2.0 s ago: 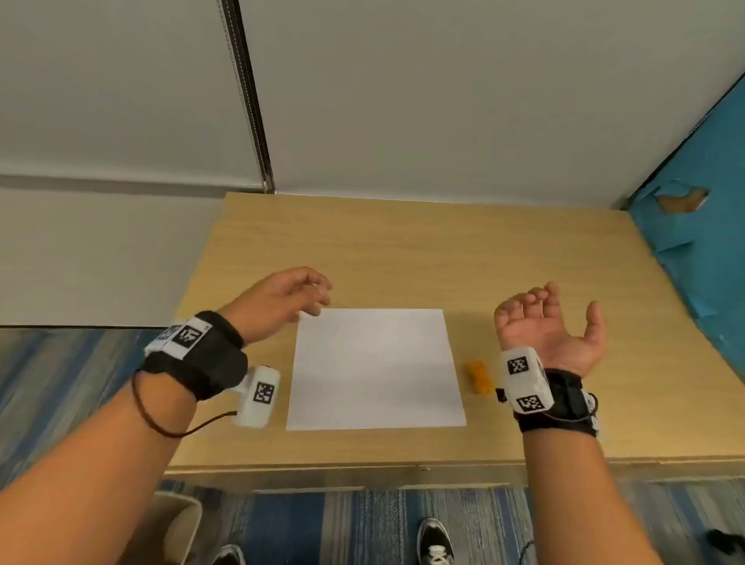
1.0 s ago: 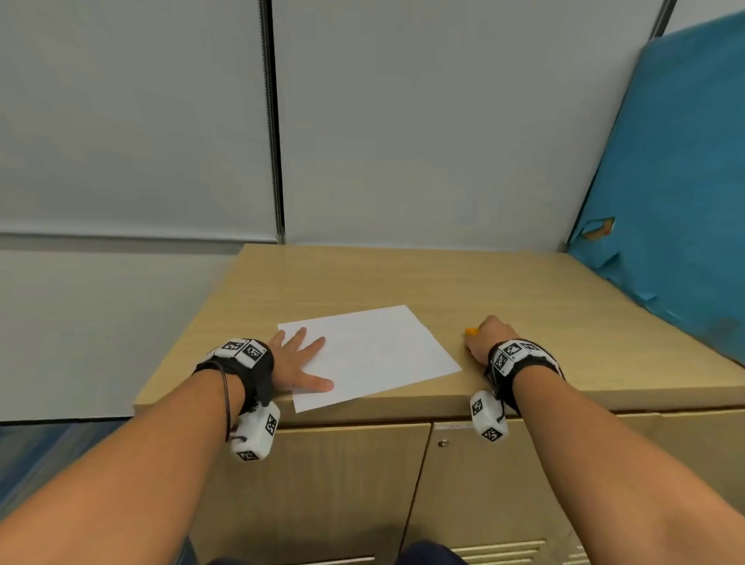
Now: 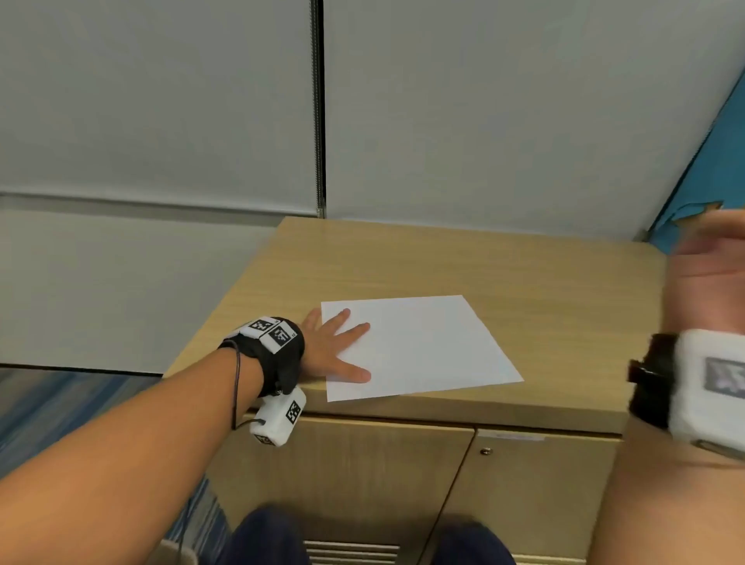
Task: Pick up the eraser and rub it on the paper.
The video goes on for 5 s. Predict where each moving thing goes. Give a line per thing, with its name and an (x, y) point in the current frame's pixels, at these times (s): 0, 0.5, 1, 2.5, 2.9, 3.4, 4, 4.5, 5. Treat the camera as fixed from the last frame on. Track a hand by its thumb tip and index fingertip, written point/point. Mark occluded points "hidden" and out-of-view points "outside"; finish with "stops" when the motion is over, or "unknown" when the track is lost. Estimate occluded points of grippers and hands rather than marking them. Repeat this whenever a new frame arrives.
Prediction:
orange eraser: (460, 265) (462, 224) (410, 300) (365, 318) (367, 313) (375, 302) (369, 302) (368, 307) (353, 316)
white sheet of paper: (412, 346) (404, 347) (410, 340) (400, 347) (401, 343) (410, 339) (394, 330) (389, 336) (389, 336)
left hand: (369, 381)/(365, 326) (352, 351)/(361, 308) (352, 351)/(368, 309) (362, 373)/(339, 318) (350, 347)/(364, 293) (357, 363)/(365, 302) (335, 366)/(354, 316) (343, 363)/(368, 299) (343, 365)/(365, 308)
right hand: (645, 218)/(628, 206) (458, 219)/(448, 218) (411, 307)/(410, 308) (367, 328)/(375, 316) (368, 327)/(375, 316) (373, 311)/(383, 308) (369, 311)/(370, 311) (366, 320)/(375, 314) (351, 328)/(365, 324)

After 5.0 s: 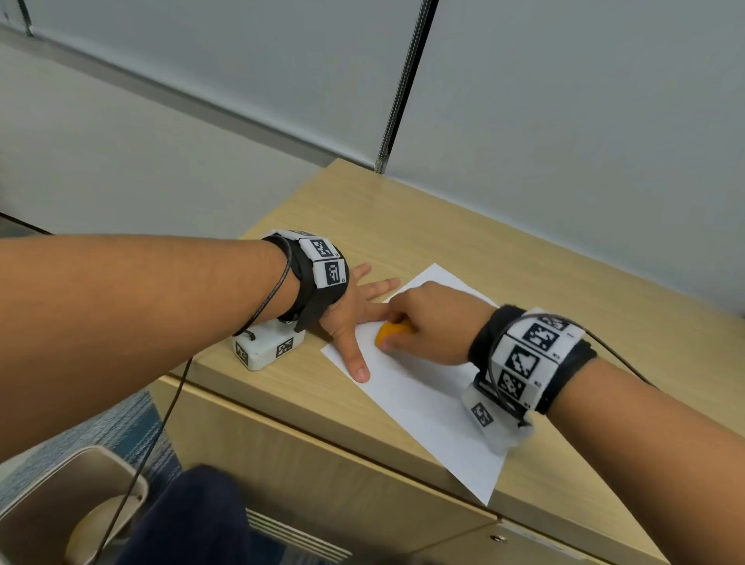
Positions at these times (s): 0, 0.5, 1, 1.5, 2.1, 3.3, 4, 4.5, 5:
orange eraser: (392, 333) (405, 316) (384, 348) (409, 323) (416, 317) (404, 338) (411, 330) (406, 346) (405, 349)
left hand: (356, 380)/(404, 309) (359, 381)/(408, 303) (359, 384)/(403, 314) (360, 381)/(412, 302) (360, 381)/(411, 301) (363, 383)/(412, 302) (363, 385)/(412, 300) (363, 388)/(410, 301) (378, 387)/(419, 335)
right hand: (382, 337)/(399, 334) (395, 320)/(416, 321) (371, 360)/(394, 355) (398, 327)/(420, 330) (404, 321)/(425, 327) (389, 345)/(412, 343) (397, 339)/(419, 339) (390, 353)/(413, 352) (386, 361)/(410, 356)

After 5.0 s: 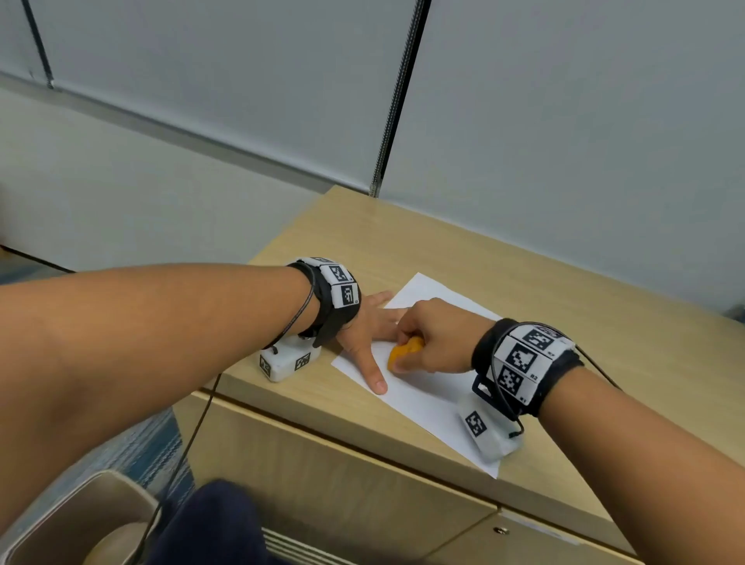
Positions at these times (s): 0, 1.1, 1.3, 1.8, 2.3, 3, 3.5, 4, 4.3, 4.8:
orange eraser: (404, 353) (408, 345) (413, 332) (407, 349) (405, 365) (415, 330) (410, 339) (408, 363) (415, 355) (413, 362)
left hand: (382, 389)/(417, 341) (377, 395)/(418, 330) (378, 393)/(420, 325) (377, 394)/(420, 330) (378, 399)/(421, 334) (376, 394)/(423, 325) (378, 394)/(421, 326) (378, 397)/(422, 329) (377, 396)/(422, 322) (375, 393)/(422, 322)
right hand: (388, 364)/(409, 359) (395, 355)/(414, 349) (396, 347)/(416, 343) (394, 359)/(416, 353) (393, 376)/(410, 367) (401, 342)/(419, 342) (399, 350)/(421, 348) (395, 375)/(413, 365) (401, 366)/(423, 360) (402, 373)/(419, 366)

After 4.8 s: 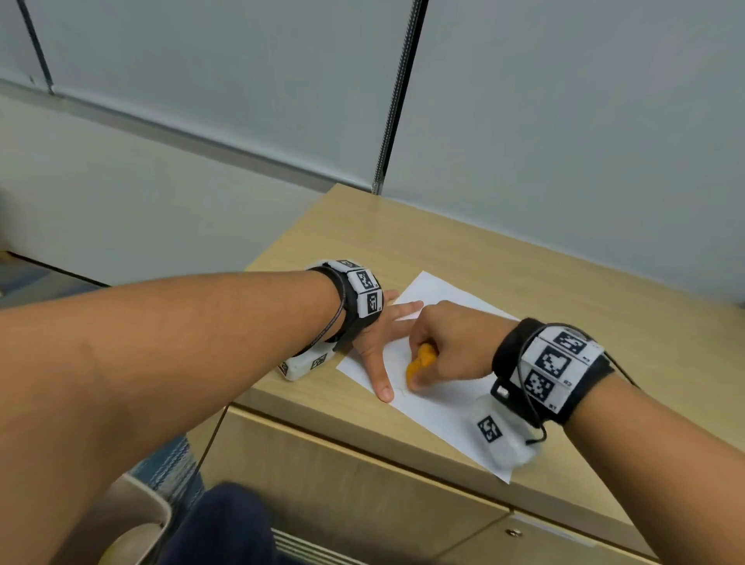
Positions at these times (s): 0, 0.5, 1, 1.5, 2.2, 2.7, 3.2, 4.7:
orange eraser: (420, 363) (427, 361) (423, 358) (425, 345) (429, 337) (421, 342) (420, 353) (416, 366)
right hand: (409, 375)/(426, 367) (416, 374)/(431, 366) (415, 372)/(429, 364) (415, 360)/(433, 355) (422, 353)/(438, 351) (411, 361)/(432, 355) (412, 366)/(428, 359) (407, 382)/(420, 370)

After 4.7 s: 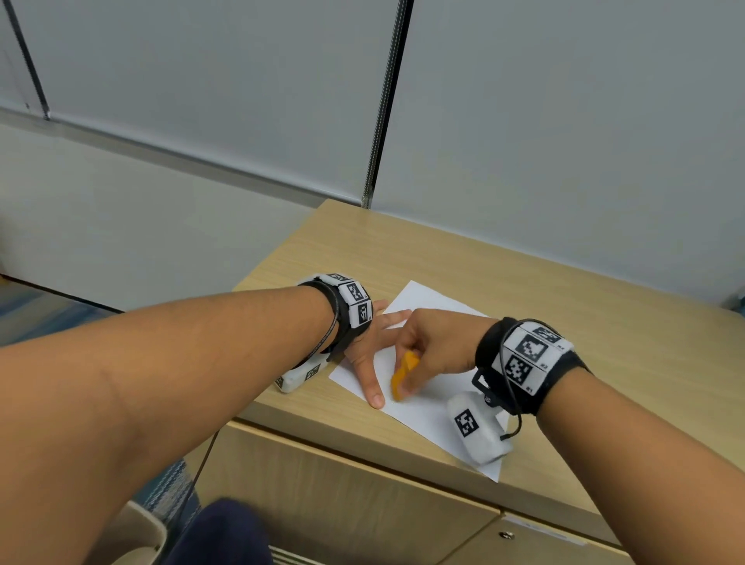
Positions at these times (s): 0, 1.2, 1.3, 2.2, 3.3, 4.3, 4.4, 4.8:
orange eraser: (404, 373) (467, 348) (463, 346) (430, 342) (426, 341) (421, 346) (422, 352) (476, 336)
left hand: (374, 405)/(417, 334) (395, 391)/(420, 331) (400, 397)/(431, 332) (396, 404)/(426, 328) stops
right hand: (396, 388)/(408, 376) (452, 356)/(462, 348) (449, 354)/(458, 344) (420, 353)/(441, 351) (418, 358)/(437, 352) (414, 361)/(433, 349) (415, 363)/(433, 351) (459, 343)/(483, 342)

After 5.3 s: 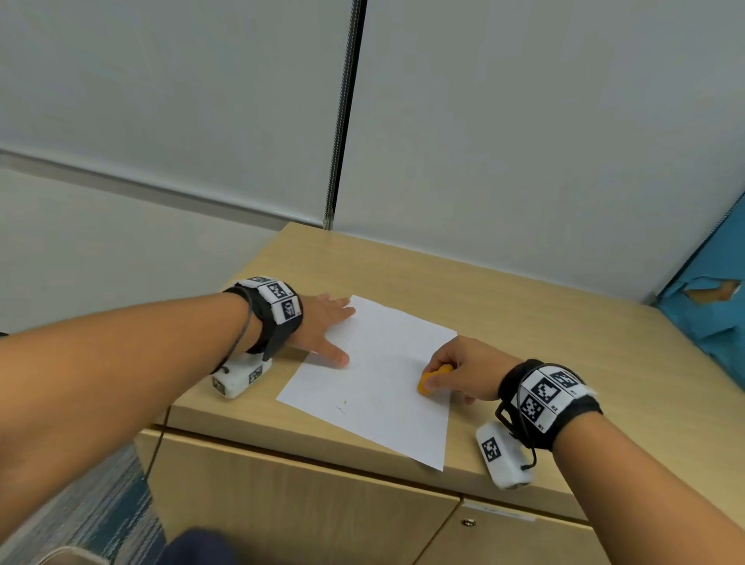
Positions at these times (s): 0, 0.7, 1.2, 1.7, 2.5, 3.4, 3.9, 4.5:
orange eraser: (434, 377) (404, 384) (386, 391) (383, 387) (387, 369) (391, 393) (392, 390) (393, 387)
left hand: (351, 361)/(351, 302) (357, 412)/(388, 358) (357, 418)/(387, 360) (358, 417)/(385, 359) (357, 416)/(386, 355) (357, 418)/(385, 353) (370, 425)/(391, 356) (370, 426)/(391, 356)
right hand: (422, 382)/(427, 385) (391, 390)/(395, 383) (373, 399)/(389, 393) (371, 397)/(389, 390) (375, 385)/(393, 379) (378, 405)/(392, 396) (380, 401)/(392, 392) (380, 399)/(396, 390)

